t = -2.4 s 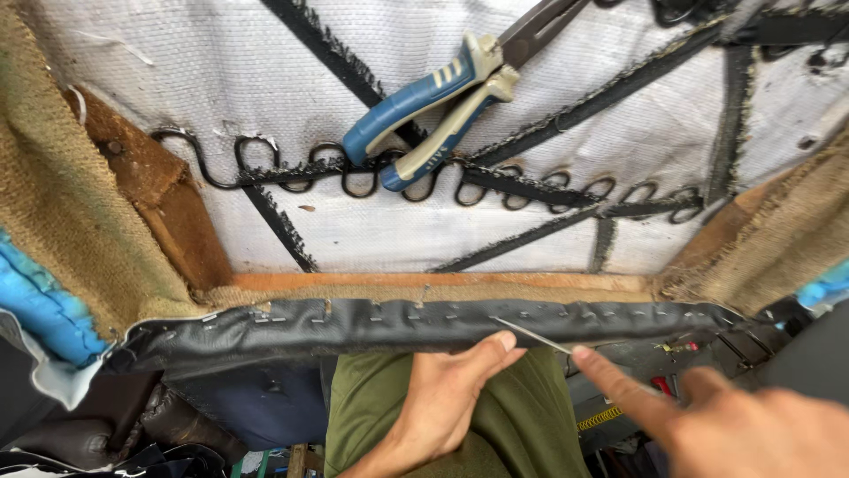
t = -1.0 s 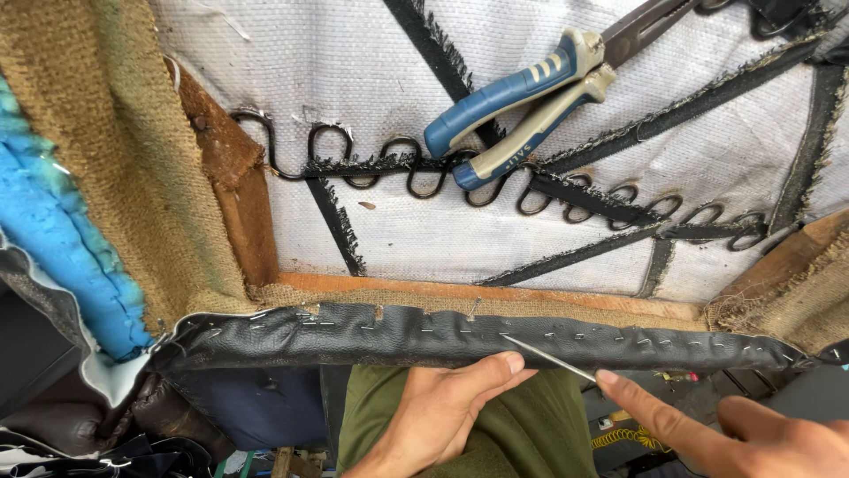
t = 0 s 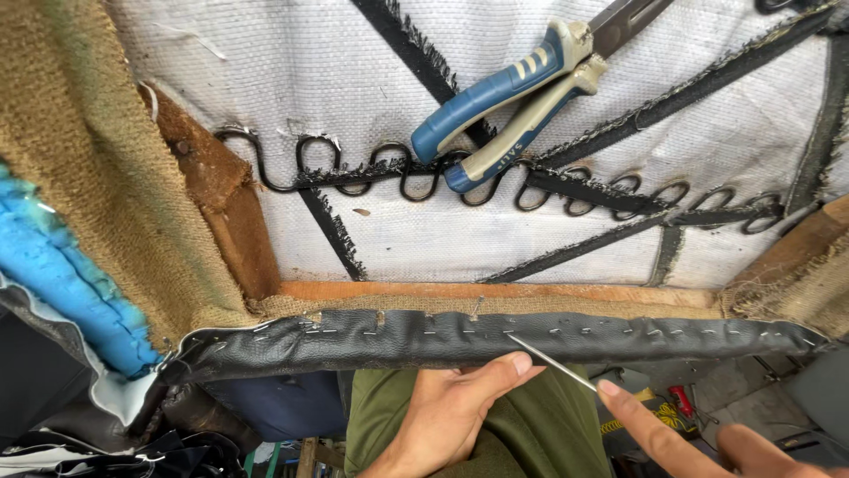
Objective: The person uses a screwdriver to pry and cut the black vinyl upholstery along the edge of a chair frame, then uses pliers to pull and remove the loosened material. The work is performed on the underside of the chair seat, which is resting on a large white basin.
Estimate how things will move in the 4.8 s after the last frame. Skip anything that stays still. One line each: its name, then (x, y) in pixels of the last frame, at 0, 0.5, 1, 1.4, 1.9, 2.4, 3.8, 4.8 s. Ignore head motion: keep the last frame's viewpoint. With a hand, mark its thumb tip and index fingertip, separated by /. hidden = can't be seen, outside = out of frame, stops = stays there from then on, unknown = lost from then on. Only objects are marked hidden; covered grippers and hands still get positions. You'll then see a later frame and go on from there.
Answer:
long screwdriver with black handle: (588, 385) (546, 377) (583, 375) (566, 362) (632, 391) (580, 367) (559, 379) (518, 381)
left hand: (512, 362)/(515, 332) (521, 370)/(530, 352) (509, 348)/(517, 328) (510, 337)/(518, 319) (479, 327)/(499, 331) (477, 334)/(481, 304) (485, 345)/(477, 303) (486, 345)/(490, 320)
right hand: (687, 455)/(612, 411) (594, 448)/(570, 405) (679, 445)/(620, 399) (654, 439)/(601, 382) (700, 471)/(656, 422) outside/(615, 386) (646, 468)/(596, 406) (579, 475)/(547, 403)

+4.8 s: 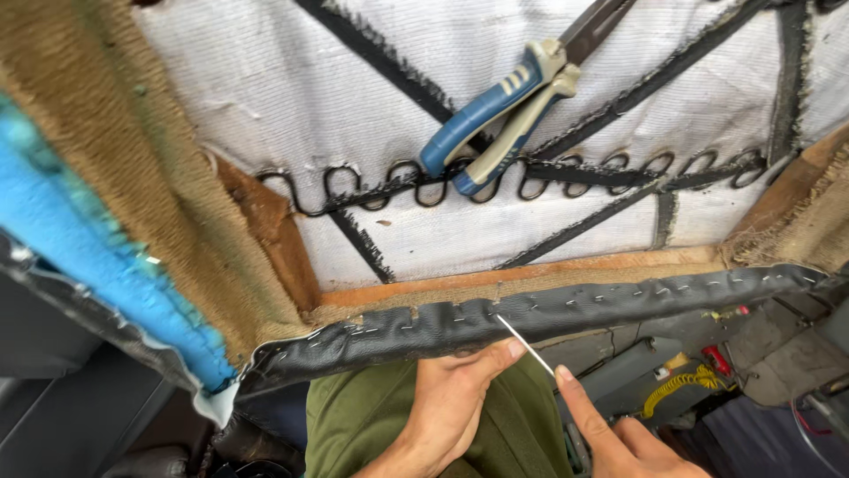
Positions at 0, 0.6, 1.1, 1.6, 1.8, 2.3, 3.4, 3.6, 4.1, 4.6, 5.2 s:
long screwdriver with black handle: (549, 369) (555, 367) (592, 355) (572, 348) (584, 356) (599, 354) (564, 368) (586, 367) (607, 380) (571, 341) (530, 350)
left hand: (518, 349)/(520, 327) (526, 351)/(525, 326) (529, 354)/(525, 324) (533, 358)/(525, 324) (527, 354)/(517, 313) (527, 346)/(519, 312) (526, 355)/(525, 330) (529, 352)/(525, 326) (501, 347)/(503, 313) (480, 335)/(472, 288) (475, 337)/(477, 307)
right hand: (612, 446)/(577, 386) (594, 426)/(574, 376) (676, 438)/(621, 381) (641, 415)/(601, 363) (675, 415)/(617, 381) (701, 404)/(627, 395) (629, 432)/(596, 394) (656, 427)/(613, 398) (652, 423)/(621, 384) (652, 403)/(598, 362) (605, 414)/(557, 365)

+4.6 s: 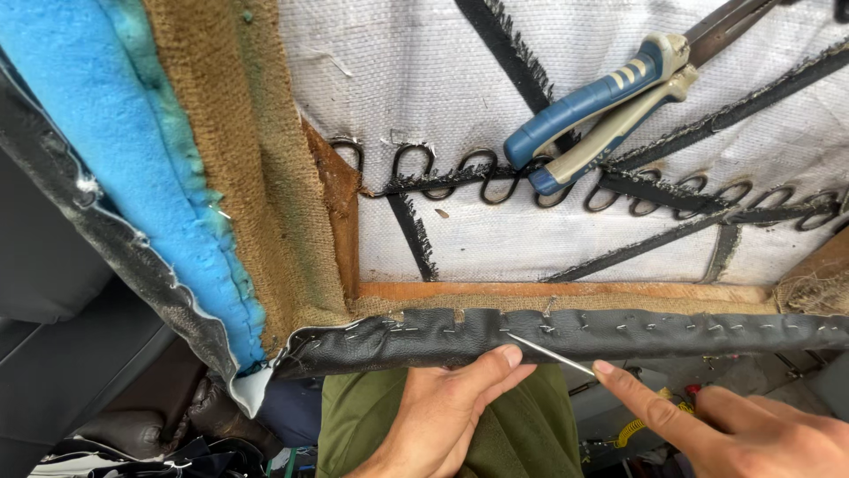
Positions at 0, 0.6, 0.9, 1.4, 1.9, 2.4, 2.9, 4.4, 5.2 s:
long screwdriver with black handle: (586, 369) (543, 374) (536, 382) (531, 371) (497, 336) (423, 275) (413, 257) (404, 249) (413, 277)
left hand: (506, 355)/(497, 306) (500, 356)/(501, 326) (495, 366)/(499, 341) (467, 335)/(482, 336) (434, 335)/(463, 334) (365, 372)/(310, 249) (333, 232)/(314, 219) (336, 269)/(348, 241) (326, 283)/(334, 255)
right hand: (667, 440)/(613, 393) (618, 447)/(571, 392) (598, 452)/(552, 396) (581, 429)/(550, 373) (575, 389)/(519, 328) (492, 308)/(444, 267) (461, 277)/(419, 239) (450, 300)/(445, 267) (483, 352)/(431, 279)

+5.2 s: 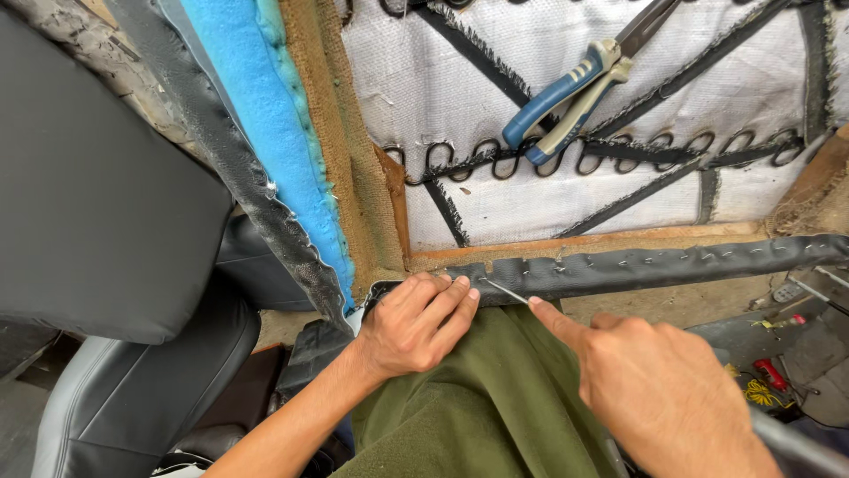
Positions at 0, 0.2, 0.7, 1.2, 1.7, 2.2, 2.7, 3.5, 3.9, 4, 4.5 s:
long screwdriver with black handle: (523, 299) (507, 284) (507, 305) (532, 283) (518, 278) (508, 289) (525, 288) (515, 267) (511, 262) (506, 282) (517, 287)
left hand: (460, 310)/(469, 289) (457, 303)/(464, 284) (454, 304)/(465, 281) (467, 298)/(470, 271) (464, 298)/(475, 276) (462, 288)/(467, 279) (472, 289)/(473, 277) (470, 280)/(471, 275) (470, 280)/(475, 272) (470, 277)/(474, 269) (474, 281)/(475, 277)
right hand: (595, 365)/(538, 300) (563, 348)/(528, 295) (540, 342)/(518, 302) (593, 329)/(552, 286) (588, 317)/(545, 283) (552, 360)/(519, 291) (581, 338)/(541, 291) (620, 292)/(541, 260) (598, 311)/(533, 273) (569, 334)/(519, 280) (589, 346)/(533, 293)

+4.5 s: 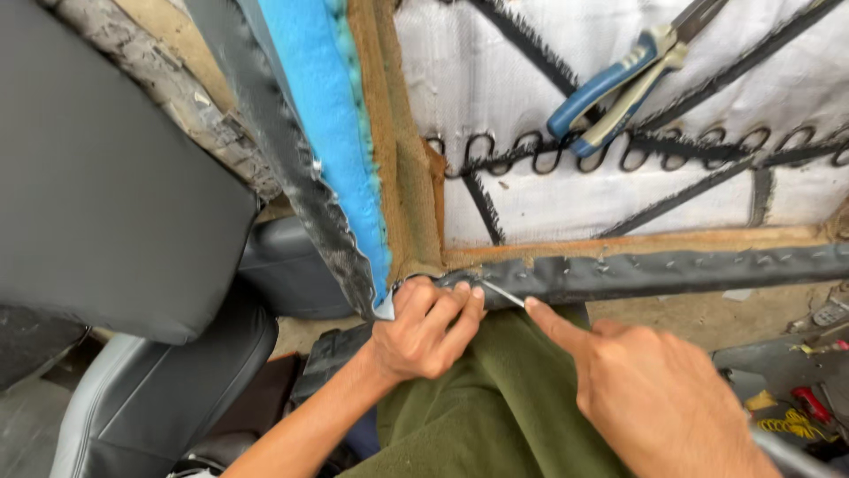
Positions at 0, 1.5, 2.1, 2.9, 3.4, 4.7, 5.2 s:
long screwdriver with black handle: (520, 301) (511, 284) (519, 293) (507, 296) (546, 298) (514, 285) (522, 304)
left hand: (474, 296)/(474, 291) (473, 292)/(477, 283) (461, 285)/(464, 274) (463, 288)/(466, 277) (459, 283)/(465, 275) (471, 278)/(465, 278) (477, 289)/(474, 284)
right hand: (595, 364)/(537, 308) (559, 339)/(523, 286) (598, 341)/(540, 295) (574, 384)/(530, 310) (632, 369)/(574, 319) (567, 341)/(534, 280) (582, 376)/(538, 312)

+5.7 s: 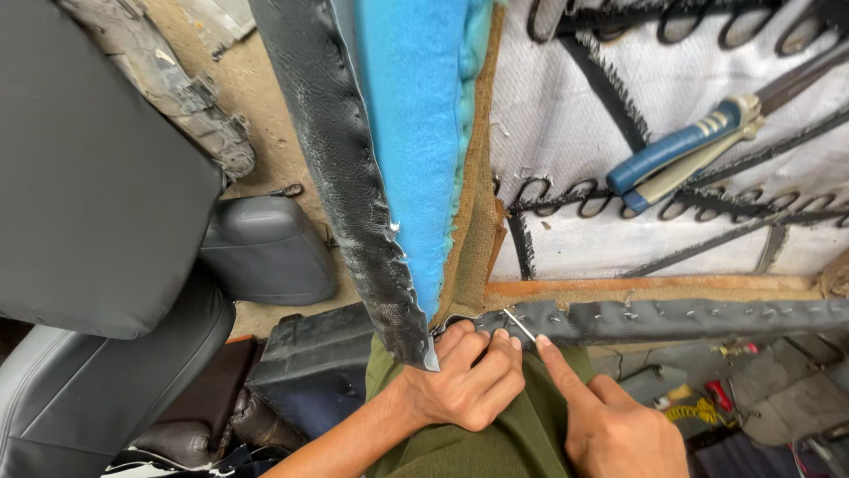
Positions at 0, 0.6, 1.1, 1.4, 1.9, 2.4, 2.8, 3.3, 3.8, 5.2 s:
long screwdriver with black handle: (532, 336) (531, 331) (651, 180) outside outside stops
blue and cream long-nose pliers: (743, 118) (743, 118) (743, 118) (743, 118) outside (721, 220) (513, 362) (506, 364) (508, 353) (523, 386)
left hand: (511, 352)/(509, 346) (449, 359)/(445, 362) (414, 355)/(424, 336) (408, 363)/(413, 338) (403, 361)/(383, 340) (381, 337)/(356, 317) (372, 336)/(356, 321) (377, 326)/(372, 306) (374, 332)/(370, 314) (372, 305)/(360, 298)
right hand: (578, 402)/(544, 343) (618, 420)/(563, 346) (720, 254)/(677, 184) outside (584, 44)/outside (648, 227)/(632, 205) (538, 399)/(501, 345) (544, 386)/(524, 354) (497, 374)/(510, 370) (514, 405)/(506, 379)

